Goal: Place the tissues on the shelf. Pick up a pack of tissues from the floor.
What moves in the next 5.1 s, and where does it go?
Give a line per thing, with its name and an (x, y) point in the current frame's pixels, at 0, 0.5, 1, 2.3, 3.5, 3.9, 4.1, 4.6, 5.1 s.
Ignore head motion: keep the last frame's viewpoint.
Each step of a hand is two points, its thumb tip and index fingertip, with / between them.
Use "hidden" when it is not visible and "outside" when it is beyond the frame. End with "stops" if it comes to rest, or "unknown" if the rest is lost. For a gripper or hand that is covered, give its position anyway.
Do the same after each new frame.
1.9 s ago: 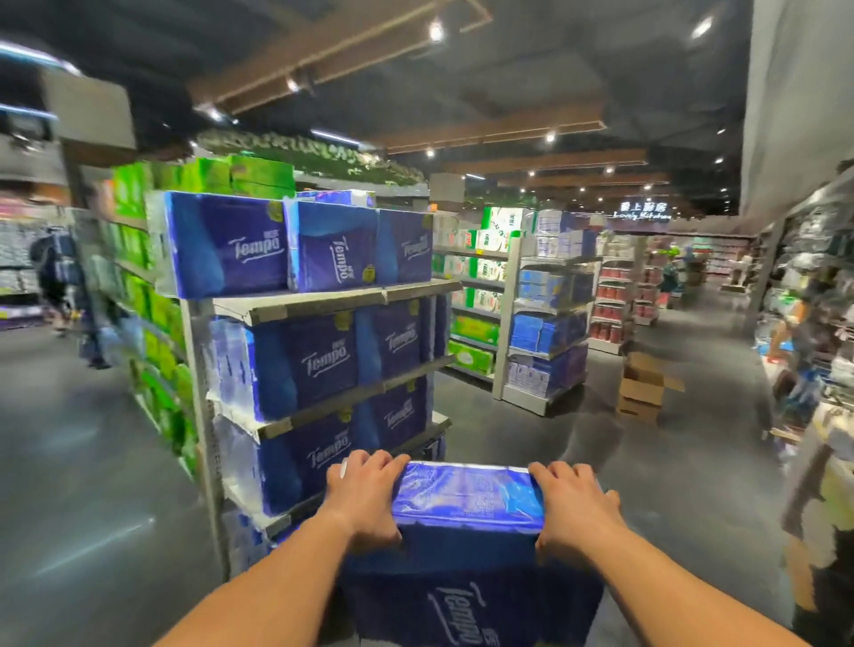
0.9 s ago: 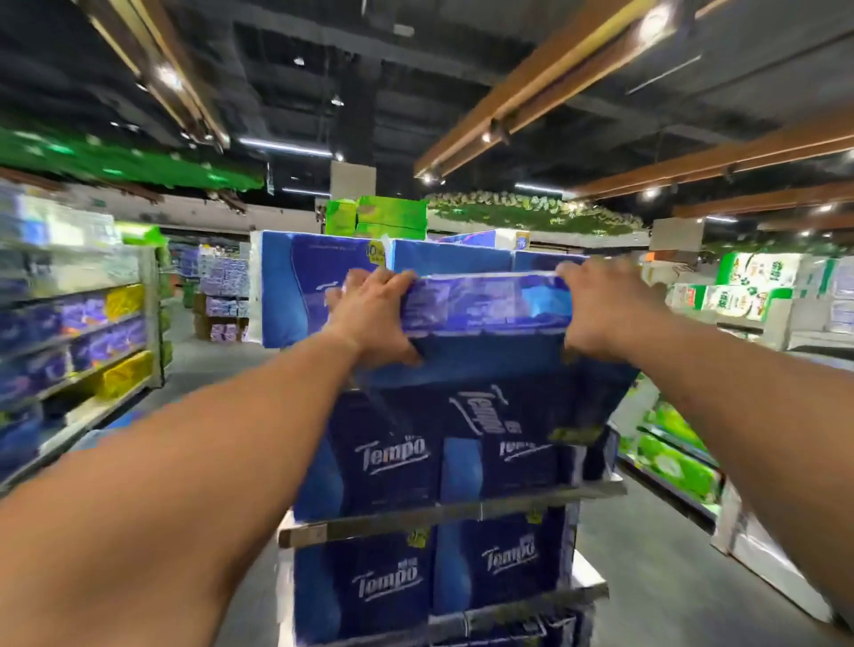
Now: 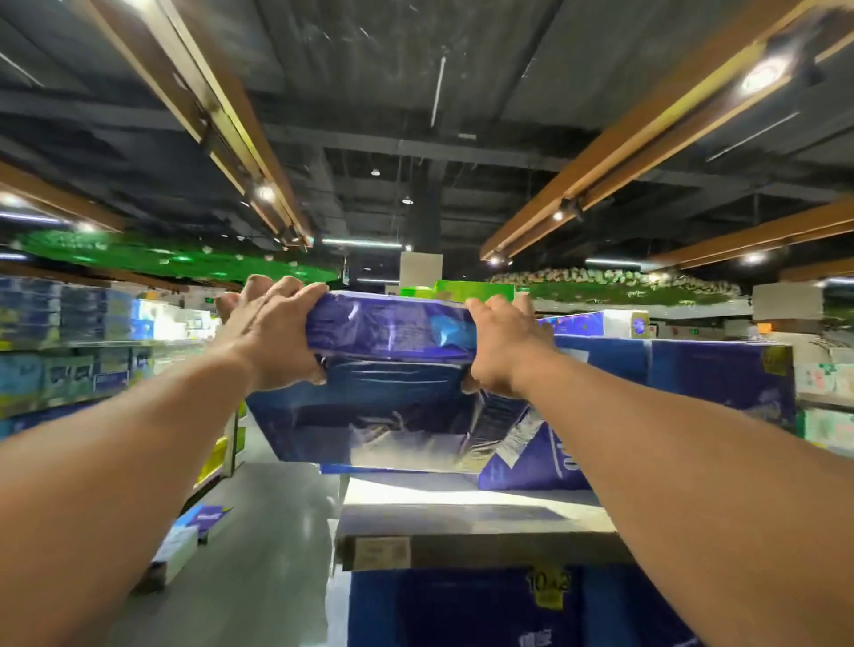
blue Tempo tissue pack: (380, 387) (392, 411) (389, 419) (368, 393) stops
left hand: (333, 384)/(327, 290) (352, 366)/(352, 325) (367, 373)/(359, 326) unknown
right hand: (462, 391)/(470, 305) (446, 363)/(441, 324) (421, 373)/(432, 330) unknown

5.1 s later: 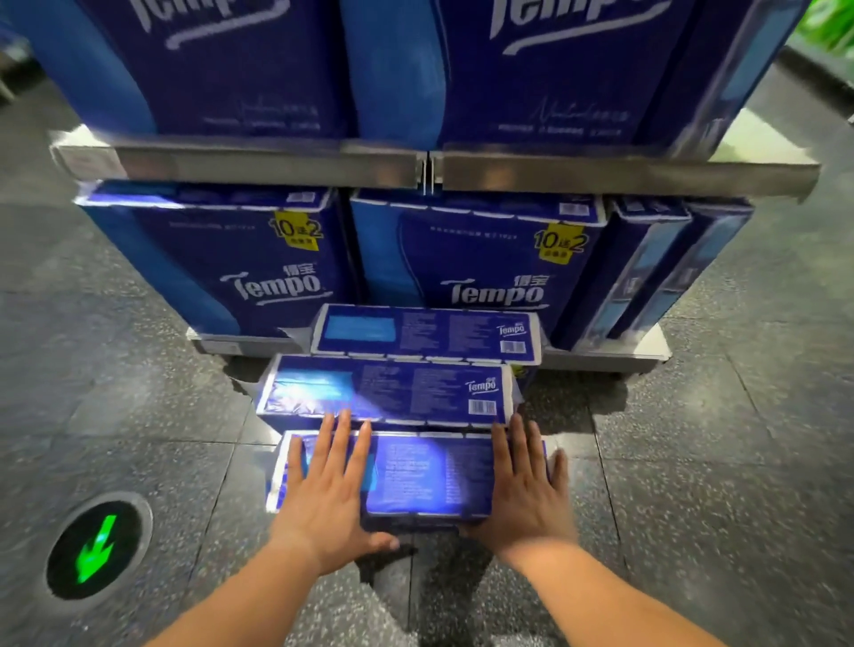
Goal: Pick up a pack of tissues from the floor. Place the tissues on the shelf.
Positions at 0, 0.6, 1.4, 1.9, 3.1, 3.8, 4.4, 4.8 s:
left hand: (399, 550)/(361, 435) (367, 530)/(360, 429) unknown
right hand: (450, 509)/(509, 415) (479, 526)/(500, 425) unknown

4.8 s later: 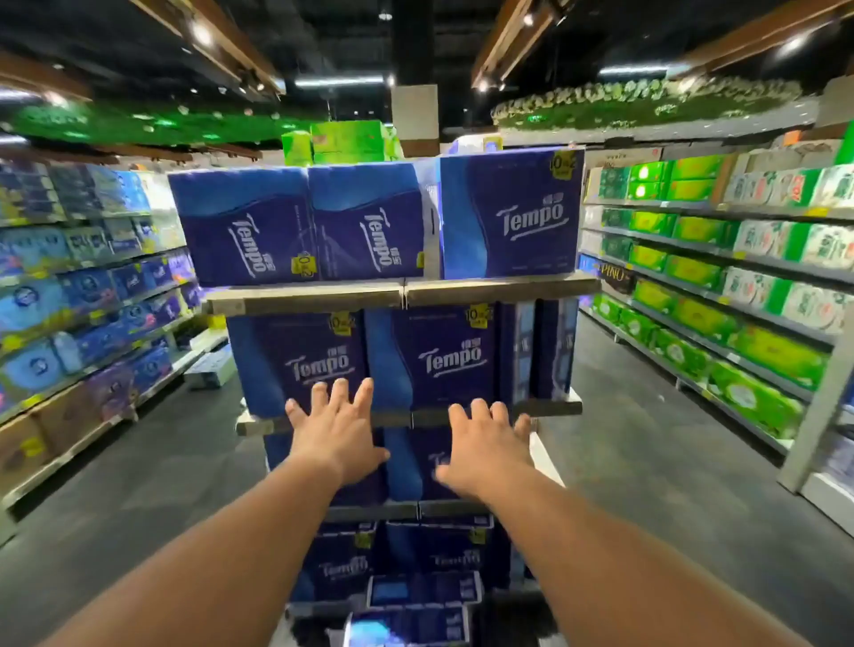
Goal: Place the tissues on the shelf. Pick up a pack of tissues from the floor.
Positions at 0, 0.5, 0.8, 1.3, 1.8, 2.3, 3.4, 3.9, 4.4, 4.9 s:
blue Tempo tissue pack: (407, 630) (407, 630) (407, 630) (407, 630) (407, 630) outside outside (361, 627) outside outside
left hand: (392, 443)/(365, 368) outside/(294, 611) outside outside/(328, 617) outside/(367, 609) outside/(371, 627) outside/(371, 608) outside/(325, 599) outside/(264, 632) outside
right hand: (432, 463)/(453, 408) outside outside outside/(417, 644) outside/(424, 620) outside/(435, 639) outside/(427, 611) (393, 646)/(401, 573) outside/(374, 632) outside

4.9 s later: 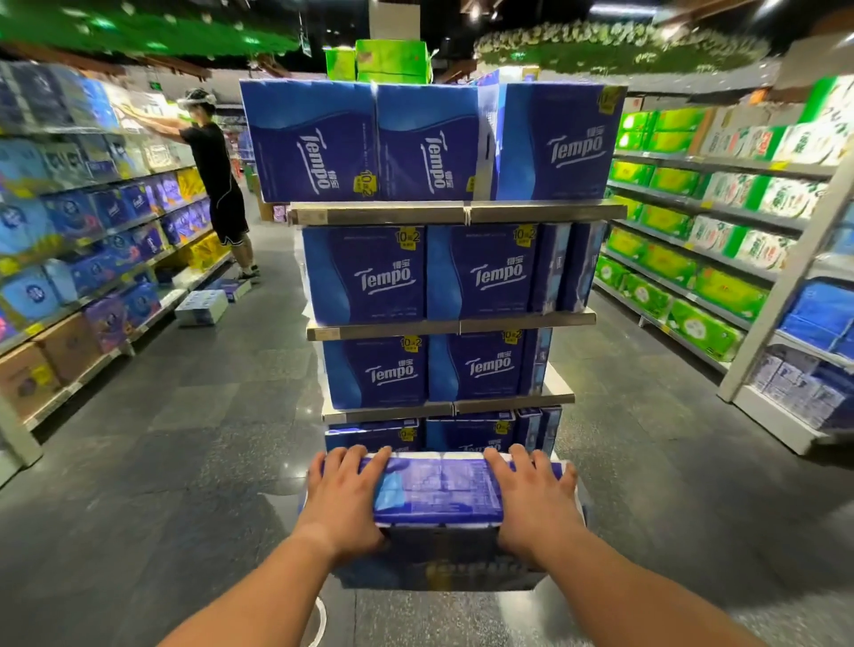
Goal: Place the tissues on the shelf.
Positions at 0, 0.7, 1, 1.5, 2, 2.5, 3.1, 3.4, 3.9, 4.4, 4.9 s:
blue Tempo tissue pack: (438, 520) (290, 197) (327, 113) (400, 109) (433, 136) (435, 149) stops
left hand: (401, 527)/(388, 439) (226, 230)/(182, 117) (284, 141)/(244, 42) (366, 119)/(350, 57) (414, 122)/(408, 64) (419, 124)/(406, 76) (419, 130)/(410, 81) (412, 158)/(402, 111) (429, 214)/(407, 154) (450, 311)/(421, 239) (462, 513)/(434, 426)
right hand: (497, 524)/(491, 439) (347, 235)/(351, 111) (383, 147)/(381, 44) (448, 107)/(434, 52) (476, 116)/(472, 71) (463, 116)/(470, 74) (462, 126)/(466, 92) (451, 173)/(460, 140) (485, 226)/(496, 184) (537, 321)/(550, 260) (514, 535)/(528, 455)

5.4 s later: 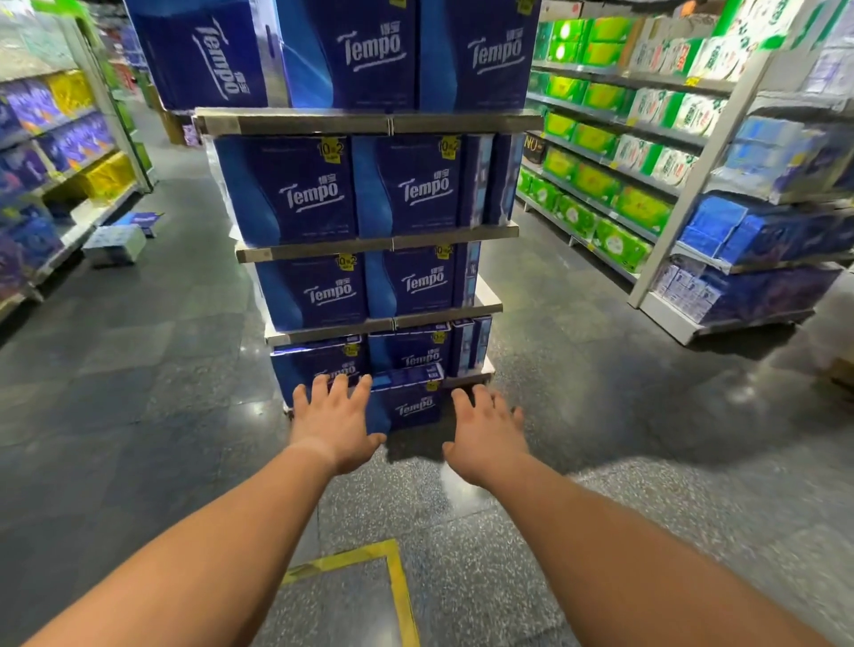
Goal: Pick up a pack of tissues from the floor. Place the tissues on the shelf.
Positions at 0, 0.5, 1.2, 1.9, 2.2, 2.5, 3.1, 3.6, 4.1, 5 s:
blue Tempo tissue pack: (403, 399) (403, 399) (403, 399) (401, 396) (401, 400) (402, 403) (396, 364) (379, 262) (287, 69) (160, 14)
left hand: (388, 428)/(366, 367) (380, 404)/(360, 355) (402, 336)/(384, 315) (392, 392)/(379, 373) (391, 400)/(378, 372) (388, 406)/(377, 380) (370, 352)/(366, 324) (343, 249)/(338, 204) (229, 82)/outside (94, 8)/outside
right hand: (444, 440)/(457, 388) (451, 412)/(459, 368) (438, 334)/(444, 309) (416, 388)/(420, 367) (417, 393)/(421, 369) (422, 396)/(417, 367) (425, 345)/(417, 317) (427, 245)/(415, 199) (349, 81)/outside (211, 7)/outside

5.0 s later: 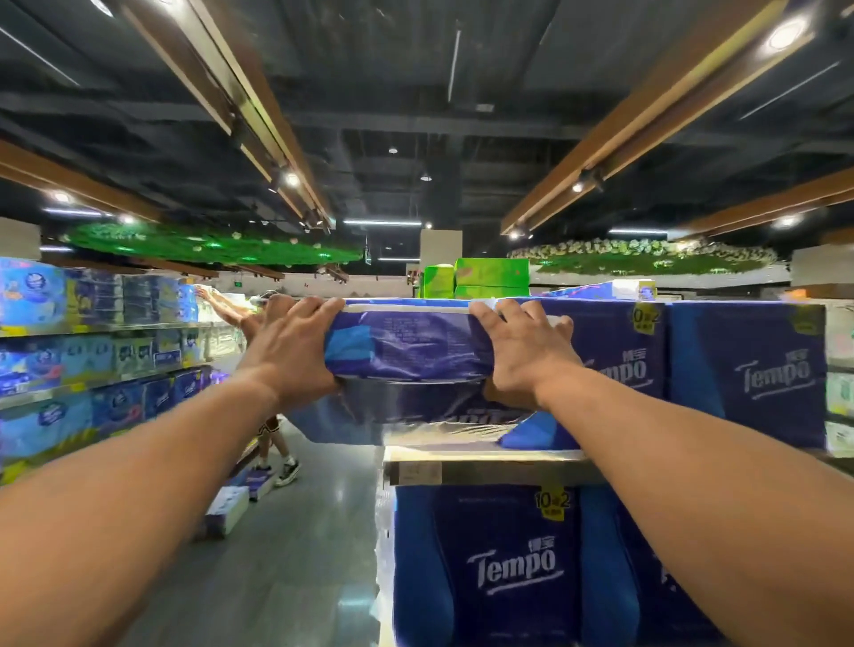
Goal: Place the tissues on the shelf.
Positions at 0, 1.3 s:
left hand: (346, 383)/(341, 298) (395, 335)/(386, 287)
right hand: (490, 371)/(475, 299) (464, 320)/(465, 280)

